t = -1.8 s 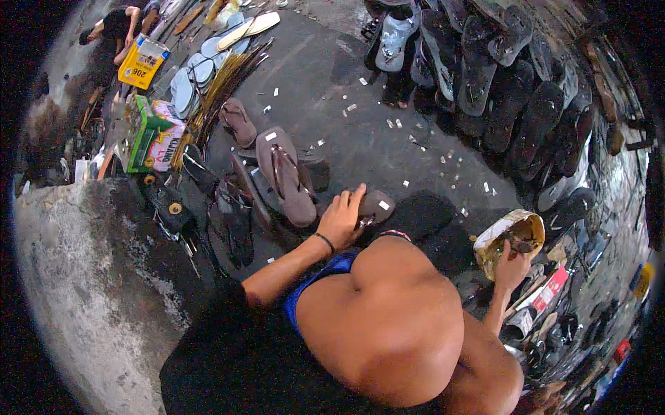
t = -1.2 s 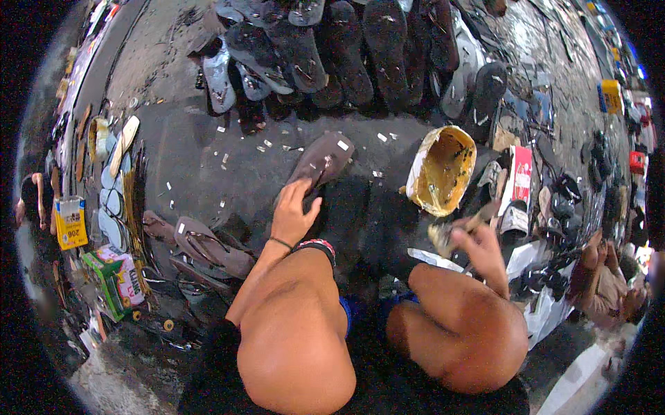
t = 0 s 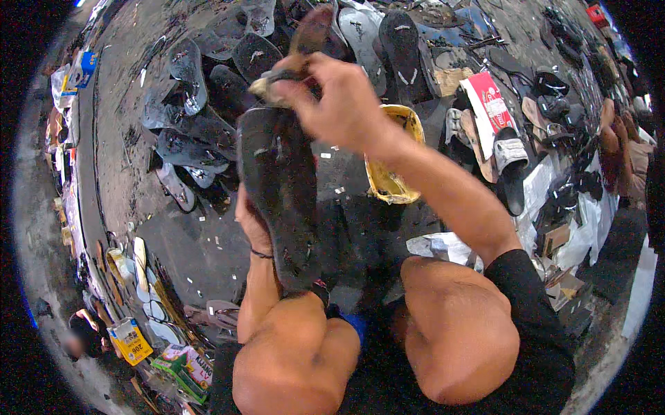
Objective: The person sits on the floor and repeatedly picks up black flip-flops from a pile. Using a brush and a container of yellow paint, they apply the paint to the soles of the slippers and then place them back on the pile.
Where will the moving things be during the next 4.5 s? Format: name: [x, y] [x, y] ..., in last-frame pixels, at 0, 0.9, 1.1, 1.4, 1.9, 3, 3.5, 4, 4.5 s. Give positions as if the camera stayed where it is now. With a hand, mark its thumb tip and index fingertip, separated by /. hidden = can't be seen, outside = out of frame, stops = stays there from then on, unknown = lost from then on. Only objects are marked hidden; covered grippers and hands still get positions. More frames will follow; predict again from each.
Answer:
wooden-handled brush: [294, 60] [436, 137] [439, 199] [276, 150] [285, 247] [417, 165] [441, 177] [429, 181] hidden
brown flip-flop with black sole: [279, 192] [265, 227] [248, 217] [251, 152] [212, 148] hidden hidden hidden hidden
brown flip-flop with black sole: [221, 314] [221, 314] [221, 314] [221, 314] [221, 314] hidden hidden hidden [263, 135]
left hand: [239, 179]/[262, 156] [274, 270]/[271, 261] [252, 246]/[258, 234] [235, 168]/[262, 157] [203, 173]/[216, 147] [195, 96]/[205, 78] [277, 252]/[264, 237] [271, 245]/[254, 236] [206, 142]/[220, 114]
right hand: [282, 92]/[282, 81] [412, 148]/[418, 136] [430, 216]/[426, 202] [267, 184]/[252, 165] [290, 257]/[268, 245] [398, 177]/[399, 166] [434, 174]/[430, 178] [443, 185]/[439, 191] [292, 179]/[257, 132]

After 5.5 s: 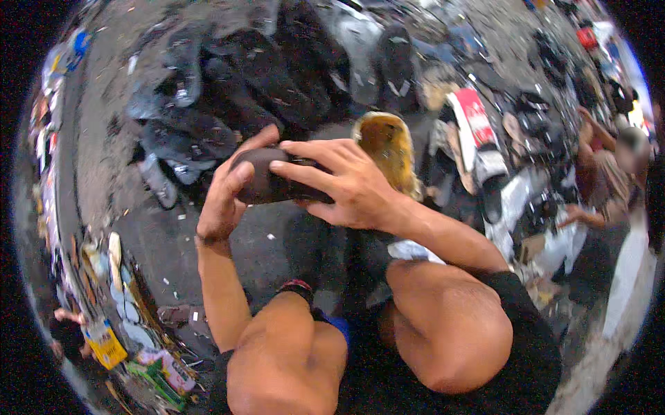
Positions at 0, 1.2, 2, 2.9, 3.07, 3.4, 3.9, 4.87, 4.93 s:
wooden-handled brush: hidden [416, 150] [258, 125] [423, 140] [419, 210] [281, 142] [302, 307] [405, 179] [401, 179]
brown flip-flop with black sole: [279, 176] [290, 226] [281, 213] [249, 237] [237, 231] [255, 153] [213, 152] outside outside
left hand: [239, 159]/[269, 133] [260, 194]/[275, 180] [227, 177]/[247, 156] [255, 265]/[253, 255] [241, 245]/[249, 236] [229, 166]/[259, 154] [194, 165]/[219, 145] [264, 28]/[285, 25] [256, 14]/[277, 12]
right hand: [309, 202]/[277, 169] [417, 148]/[406, 142] [261, 164]/[263, 144] [401, 148]/[407, 141] [408, 220]/[409, 205] [270, 166]/[261, 153] [292, 296]/[270, 298] [379, 189]/[380, 178] [384, 188]/[384, 178]

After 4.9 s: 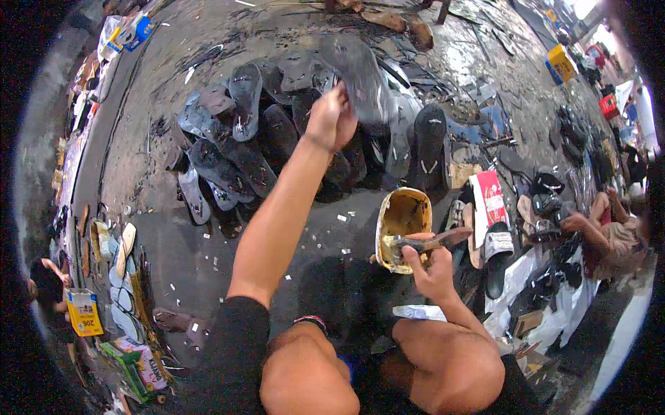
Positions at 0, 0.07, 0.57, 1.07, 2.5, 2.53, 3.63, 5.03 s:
wooden-handled brush: [426, 244] [422, 243] [433, 223] [445, 222] [317, 239] [315, 200] [420, 210] [321, 204]
brown flip-flop with black sole: [359, 80] [343, 68] hidden hidden [347, 68] stops
gray flip-flop with black sole: hidden hidden hidden [208, 320] [307, 234] [310, 242] [267, 266] [316, 189]
left hand: [336, 89]/[352, 90] [330, 74]/[347, 76] [273, 327]/[249, 303] [228, 312]/[222, 296] [275, 212]/[301, 203] [273, 214]/[299, 204] [253, 278]/[257, 269] [281, 195]/[304, 189]
right hand: [403, 248]/[405, 240] [406, 249]/[408, 240] [414, 225]/[414, 217] [426, 225]/[427, 216] [318, 219]/[309, 204] [318, 216]/[308, 200] [407, 217]/[411, 209] [321, 233]/[300, 220]

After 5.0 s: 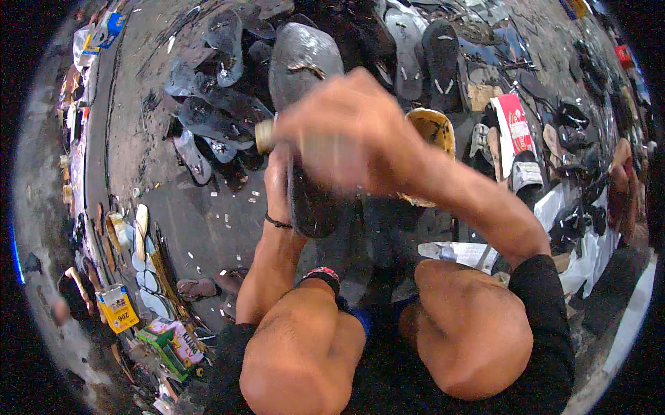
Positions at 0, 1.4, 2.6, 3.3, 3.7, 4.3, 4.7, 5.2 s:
wooden-handled brush: [306, 140] [445, 138] [380, 147] [299, 121] [358, 185] [466, 204] [326, 145] [320, 248]
gray flip-flop with black sole: [309, 124] [192, 152] stops
brown flip-flop with black sole: [196, 288] [191, 296] [310, 197] [307, 198] [262, 203] [288, 200] [280, 125] [261, 123]
left hand: [269, 140]/[296, 128] [202, 266]/[189, 275] [287, 168]/[306, 156] [257, 170]/[283, 151] [227, 186]/[239, 167] [260, 227]/[279, 217] [252, 141]/[279, 131] [241, 142]/[271, 131]
right hand: [313, 177]/[281, 166] [432, 141]/[438, 130] [360, 169]/[356, 146] [304, 150]/[300, 136] [358, 203]/[351, 193] [453, 220]/[452, 211] [309, 155]/[304, 131] [322, 235]/[292, 221]

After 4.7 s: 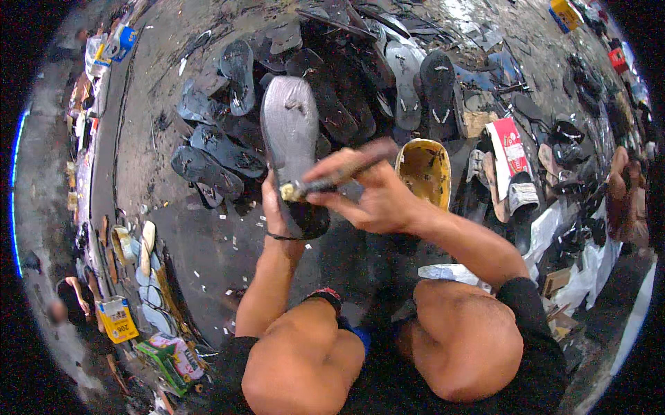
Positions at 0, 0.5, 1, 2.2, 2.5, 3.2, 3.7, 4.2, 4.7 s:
wooden-handled brush: [338, 173] [331, 264] [352, 201] [472, 194] [469, 231] [420, 196] [401, 194] [341, 103] [356, 94]
brown flip-flop with black sole: [294, 154] [276, 151] [297, 151] [228, 146] stops
gray flip-flop with black sole: hidden hidden hidden hidden [279, 281] [285, 240] [247, 258] [309, 210] [290, 211]
brown flip-flop with black sole: hidden hidden hidden [261, 274] [298, 247] [287, 269] stops
left hand: [268, 167]/[293, 159] [257, 167]/[285, 158] [271, 158]/[293, 147] [281, 280]/[267, 269] [315, 255]/[300, 241] [277, 227]/[298, 224] [251, 249]/[237, 234] [277, 187]/[300, 171] [258, 191]/[291, 167]
right hand: [322, 182]/[319, 160] [333, 253]/[307, 240] [343, 222]/[323, 206] [457, 204]/[464, 199] [460, 235]/[461, 233] [409, 197]/[401, 197] [385, 202]/[379, 194] [331, 138]/[324, 122] [327, 110]/[328, 94]

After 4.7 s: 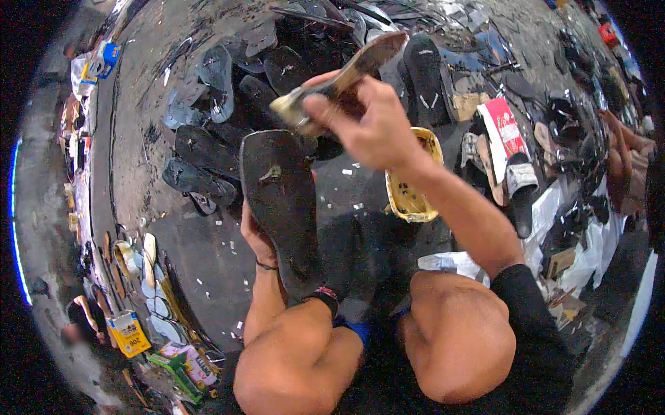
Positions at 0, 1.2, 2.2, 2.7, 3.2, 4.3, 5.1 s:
wooden-handled brush: [335, 85] [357, 171] [303, 213] [383, 191] [429, 155] [339, 151] [316, 70]
gray flip-flop with black sole: [281, 211] [290, 164] [260, 157] [223, 95] [238, 44] stops
brown flip-flop with black sole: [281, 271] [281, 271] [281, 271] [281, 271] [291, 274] [294, 224] [304, 204]
left hand: [246, 193]/[278, 166] [268, 180]/[297, 172] [235, 186]/[253, 174] [212, 115]/[224, 101] [311, 273]/[277, 266] [282, 185]/[298, 172] [265, 185]/[292, 164]
right hand: [306, 105]/[305, 88] [344, 191]/[339, 171] [307, 262]/[280, 258] [367, 206]/[365, 193] [422, 163]/[429, 151] [319, 169]/[313, 151] [310, 100]/[309, 84]

